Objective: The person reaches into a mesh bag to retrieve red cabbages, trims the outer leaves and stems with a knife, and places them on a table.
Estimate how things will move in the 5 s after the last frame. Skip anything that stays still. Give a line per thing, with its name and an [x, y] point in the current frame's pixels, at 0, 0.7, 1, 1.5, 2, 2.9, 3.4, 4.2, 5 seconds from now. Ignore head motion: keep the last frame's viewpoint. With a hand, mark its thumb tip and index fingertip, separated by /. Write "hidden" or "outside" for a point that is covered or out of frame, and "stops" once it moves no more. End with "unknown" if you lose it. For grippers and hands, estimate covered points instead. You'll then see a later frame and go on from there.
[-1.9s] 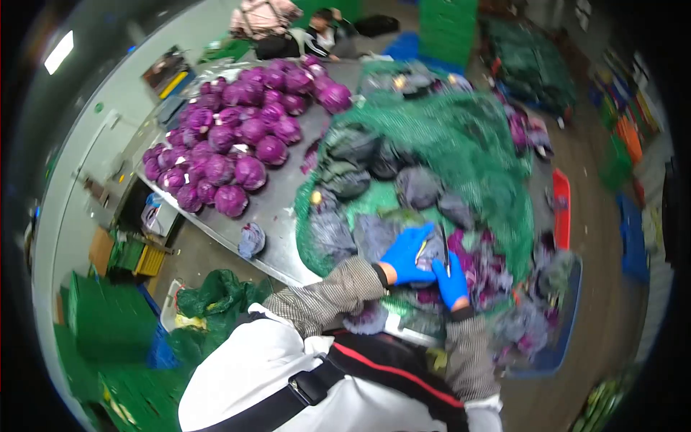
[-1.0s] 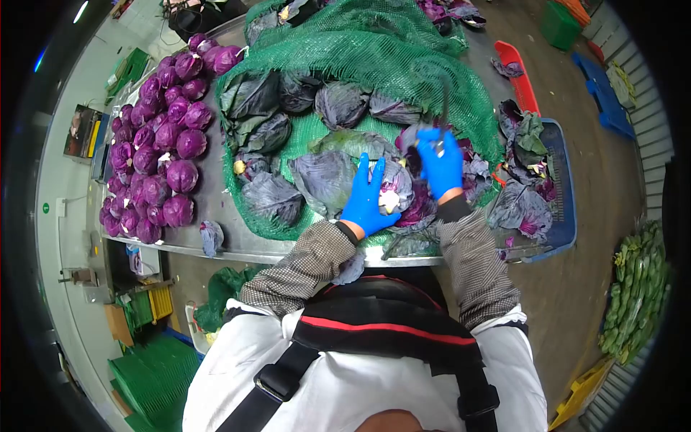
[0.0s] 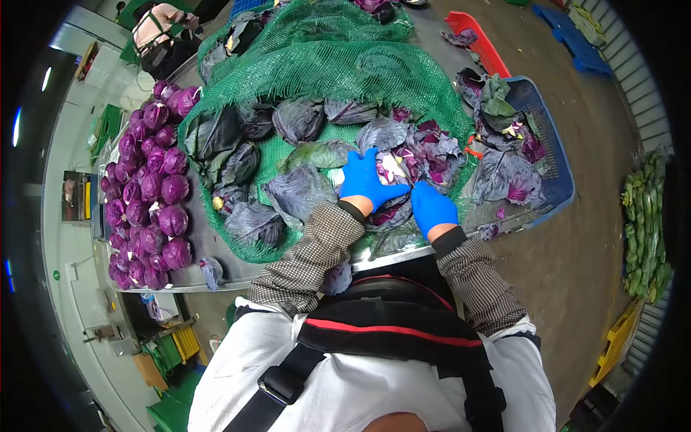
red cabbage: [387, 175] [346, 179] [347, 183] [360, 198] [332, 178] [360, 191] [365, 190] [365, 203] [321, 184]
curved knife: [406, 173] [414, 147] [374, 156] [377, 177] [381, 165] [371, 185] [395, 166] [369, 166] [380, 178]
left hand: [405, 191]/[373, 150] [327, 173]/[332, 161] [326, 182]/[320, 159] [354, 189]/[343, 180] [292, 184]/[339, 174] [375, 200]/[338, 166] [384, 205]/[348, 172] [377, 223]/[354, 181] [286, 185]/[334, 173]
right hand: [417, 193]/[420, 193] [406, 164]/[423, 150] [382, 161]/[371, 169] [370, 201]/[374, 178] [367, 192]/[377, 144] [388, 201]/[394, 197] [401, 180]/[406, 178] [380, 181]/[386, 176] [358, 202]/[376, 149]

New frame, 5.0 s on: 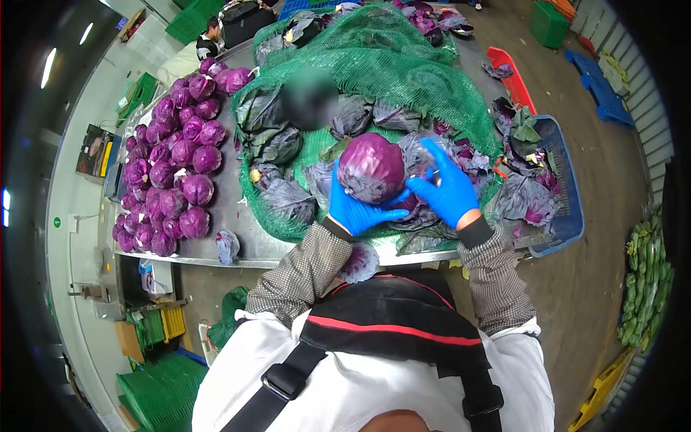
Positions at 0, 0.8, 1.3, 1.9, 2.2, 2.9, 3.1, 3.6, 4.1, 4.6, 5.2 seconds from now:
red cabbage: [371, 168] [377, 178] [378, 176] [382, 178] [387, 178] [389, 175] [385, 174] [394, 155] [371, 191] [375, 192] [370, 180]
curved knife: [430, 167] [420, 164] [414, 162] [427, 155] [420, 161] [423, 157] [436, 149] [428, 139] [397, 181] [394, 168] [425, 144]
left hand: [339, 163]/[384, 161] [342, 169]/[362, 157] [345, 167]/[360, 152] [345, 167]/[367, 155] [350, 166]/[368, 152] [352, 164]/[367, 149] [346, 163]/[367, 152] [382, 184]/[368, 143] [384, 205]/[356, 174] [387, 207]/[356, 175] [350, 183]/[362, 162]
right hand: [409, 184]/[428, 143] [415, 183]/[422, 180] [408, 186]/[419, 180] [419, 183]/[425, 181] [419, 185]/[429, 181] [423, 184]/[430, 173] [430, 176]/[433, 170] [422, 159]/[416, 148] [399, 197]/[401, 192] [405, 181]/[410, 178] [423, 162]/[435, 144]

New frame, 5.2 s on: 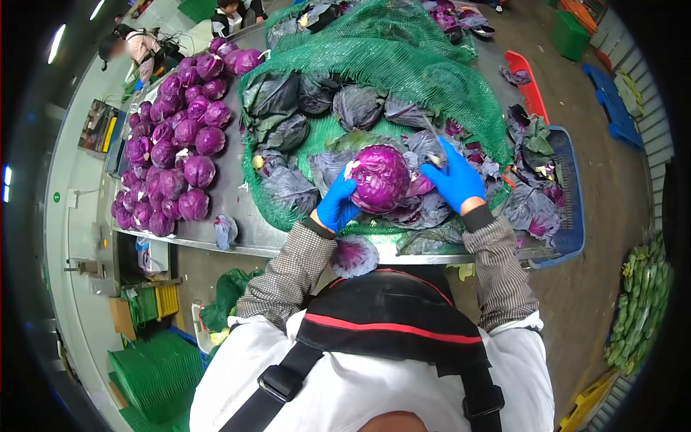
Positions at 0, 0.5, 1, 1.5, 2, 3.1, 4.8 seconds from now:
red cabbage: [378, 178] [389, 193] [385, 199] [387, 198] [386, 199] [383, 187] [370, 190]
curved knife: [437, 146] [426, 156] [417, 169] [424, 163] [422, 168] [421, 168] [395, 147]
left hand: [356, 181]/[371, 159] [373, 193]/[393, 170] [372, 200]/[389, 171] [371, 202]/[388, 173] [366, 197]/[382, 174] [367, 197]/[367, 157] [338, 190]/[374, 170]
right hand: [433, 164]/[447, 147] [420, 195]/[423, 179] [418, 211]/[418, 192] [418, 203]/[420, 186] [421, 206]/[428, 196] [419, 194]/[422, 191] [393, 167]/[382, 157]

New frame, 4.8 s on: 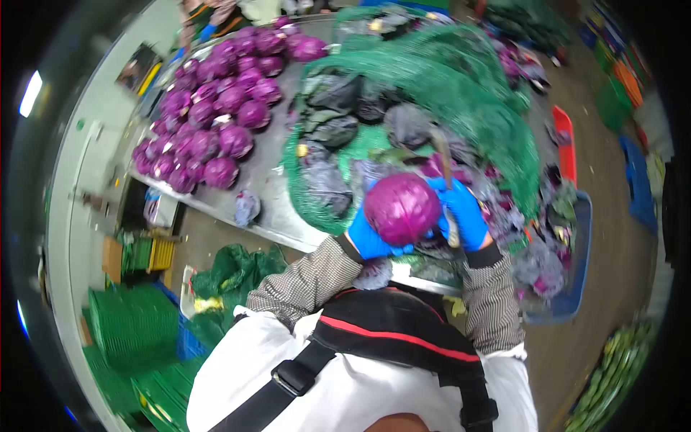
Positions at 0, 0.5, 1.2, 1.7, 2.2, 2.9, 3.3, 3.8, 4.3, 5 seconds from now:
red cabbage: [402, 208] [252, 124] [223, 113] stops
red cabbage: [325, 184] [325, 184] [320, 183] [373, 180] [430, 198] [426, 194] [427, 207] [431, 213] [397, 211] [396, 208]
curved knife: [446, 178] [392, 169] [351, 191] [407, 172] [464, 215] [453, 184] [454, 188] [455, 193] [418, 203] [414, 191]
left hand: [389, 204]/[421, 194] [208, 132]/[234, 118] [318, 178]/[302, 163] [368, 183]/[345, 150] [443, 205]/[424, 146] [436, 199]/[425, 156] [426, 229]/[425, 183] [447, 210]/[448, 163] [412, 224]/[387, 182] [405, 227]/[386, 176]
right hand: [440, 196]/[430, 183] [384, 183]/[381, 190] [347, 194]/[350, 205] [393, 185]/[406, 172] [456, 224]/[456, 212] [459, 199]/[461, 197] [452, 211]/[458, 204] [449, 202]/[451, 205] [414, 218]/[418, 212] [414, 205]/[423, 190]

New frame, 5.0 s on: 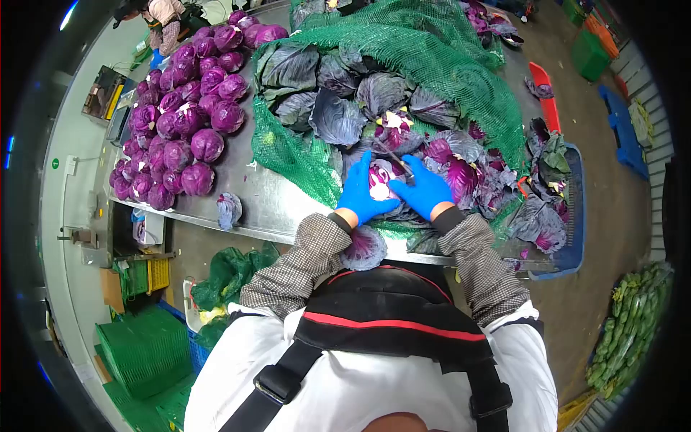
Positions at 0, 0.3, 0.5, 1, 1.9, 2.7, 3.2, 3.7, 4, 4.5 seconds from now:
red cabbage: [382, 184] [380, 188] [378, 184] [384, 186] [397, 187] [388, 180] [408, 189] [417, 189] [395, 183] [416, 193]
curved knife: [398, 163] [425, 148] [389, 165] [389, 167] [460, 149] [476, 136] [431, 181] [456, 174] [449, 168] [431, 174]
left hand: [395, 202]/[366, 152] [389, 206]/[365, 152] [389, 206]/[365, 153] [393, 210]/[373, 156] [369, 185]/[382, 144] [386, 193]/[372, 149] [410, 210]/[403, 158] [429, 206]/[410, 160] [396, 182]/[379, 159] [420, 214]/[421, 162]
right hand: [400, 178]/[408, 161] [422, 166]/[426, 153] [397, 181]/[398, 162] [397, 193]/[404, 175] [449, 167]/[461, 156] [466, 150]/[464, 164] [431, 198]/[437, 186] [454, 191]/[456, 191] [448, 178]/[453, 183] [435, 192]/[440, 189]

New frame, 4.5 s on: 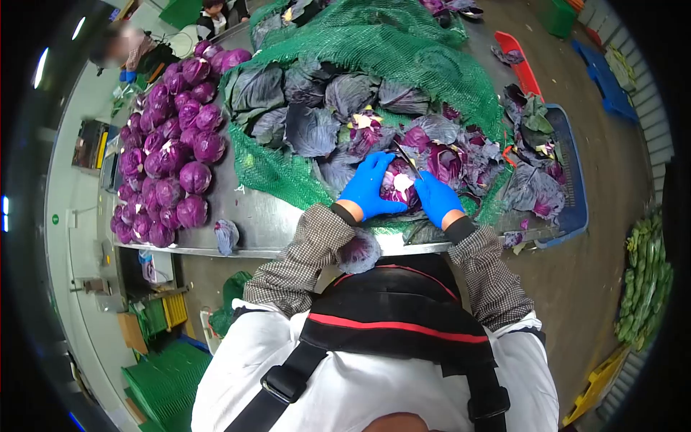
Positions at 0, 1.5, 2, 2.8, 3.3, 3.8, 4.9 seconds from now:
red cabbage: [396, 186] [383, 189] [354, 165] [380, 180] [405, 184] [403, 195] [393, 213]
curved knife: [409, 164] [436, 152] [422, 145] [469, 125] [431, 156] [423, 190] [414, 167]
left hand: [404, 205]/[395, 154] [388, 195]/[370, 156] [313, 154]/[353, 137] [333, 158]/[365, 147] [404, 188]/[382, 149] [417, 212]/[380, 167] [409, 235]/[368, 197]
right hand: [415, 181]/[421, 177] [433, 174]/[443, 159] [404, 169]/[428, 142] [461, 148]/[469, 134] [432, 186]/[427, 149] [437, 203]/[439, 201] [407, 186]/[418, 163]

